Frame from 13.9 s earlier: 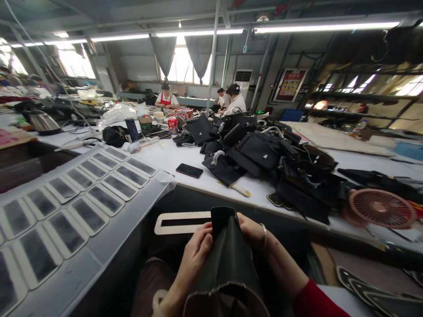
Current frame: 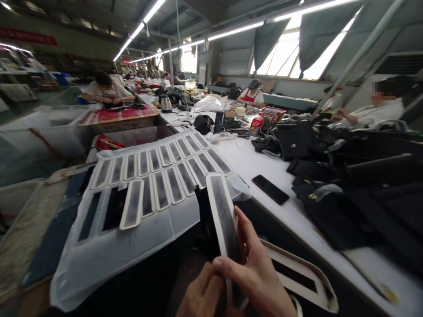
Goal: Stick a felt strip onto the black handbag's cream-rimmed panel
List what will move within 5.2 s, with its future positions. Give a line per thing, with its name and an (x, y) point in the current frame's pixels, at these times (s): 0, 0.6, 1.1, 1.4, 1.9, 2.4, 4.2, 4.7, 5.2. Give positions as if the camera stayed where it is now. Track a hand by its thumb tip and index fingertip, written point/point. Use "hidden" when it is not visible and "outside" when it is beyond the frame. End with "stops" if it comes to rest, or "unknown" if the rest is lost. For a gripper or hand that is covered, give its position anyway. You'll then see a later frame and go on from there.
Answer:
black handbag with cream lining: (294, 275) (277, 267) (269, 260) (266, 264) (261, 259) (261, 258) (301, 249) (294, 252) (282, 255)
cream slotted frame panel: (292, 276) (278, 266) (267, 258) hidden hidden hidden hidden hidden hidden
cream-edged gray felt strip: (225, 229) (307, 232) (293, 243) (274, 253) (266, 257) (266, 257) (289, 258) (281, 260) (273, 262)
left hand: (230, 296)/(237, 283) (235, 254)/(225, 232) (238, 252)/(227, 233) (238, 253)/(227, 234) (231, 246)/(229, 234) (225, 233)/(235, 230) (325, 314)/(343, 279) outside/(335, 290) outside/(343, 298)
right hand: (215, 252)/(231, 209) (311, 256)/(317, 213) (312, 268)/(304, 229) (297, 276)/(271, 234) (282, 287)/(264, 241) (280, 273)/(261, 244) unknown

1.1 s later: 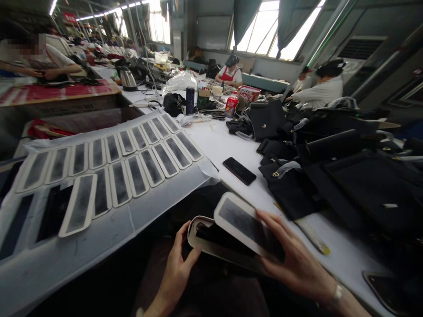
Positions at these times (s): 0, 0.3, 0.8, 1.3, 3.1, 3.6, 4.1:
black handbag with cream lining: (226, 247) (223, 251) (218, 248) (220, 245) (256, 232) (250, 235) (240, 238)
cream-edged gray felt strip: (249, 228) (231, 239) (225, 243) (225, 243) (245, 242) (239, 243) (232, 245)
left hand: (197, 243)/(189, 223) (196, 244)/(188, 225) (188, 238)/(190, 224) (186, 224)/(199, 218) (273, 286)/(290, 254) (284, 295)/(284, 261) (291, 299)/(290, 267)
right hand: (264, 249)/(259, 213) (251, 257)/(230, 220) (237, 271)/(224, 227) (237, 256)/(221, 230) unknown

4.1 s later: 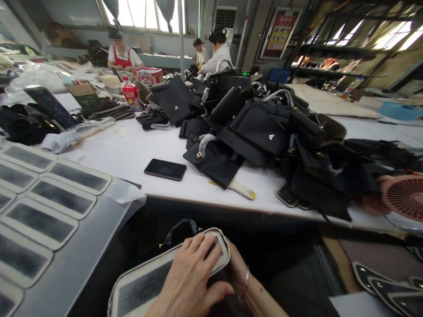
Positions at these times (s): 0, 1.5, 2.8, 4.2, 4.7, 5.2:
black handbag with cream lining: (171, 269) (180, 273) (181, 267) (173, 276) (170, 276) (161, 283)
cream-edged gray felt strip: (171, 278) (178, 274) (180, 267) (173, 278) (171, 281) (162, 288)
left hand: (233, 289)/(228, 249) (205, 233)/(217, 223) (208, 231)/(212, 233) (115, 290)/(135, 275) (111, 296)/(127, 278) (94, 311)/(123, 287)
right hand: (222, 231)/(210, 240) (218, 246)/(214, 241) (216, 233)/(208, 242) (122, 316)/(99, 311) (115, 316)/outside (115, 316)/outside

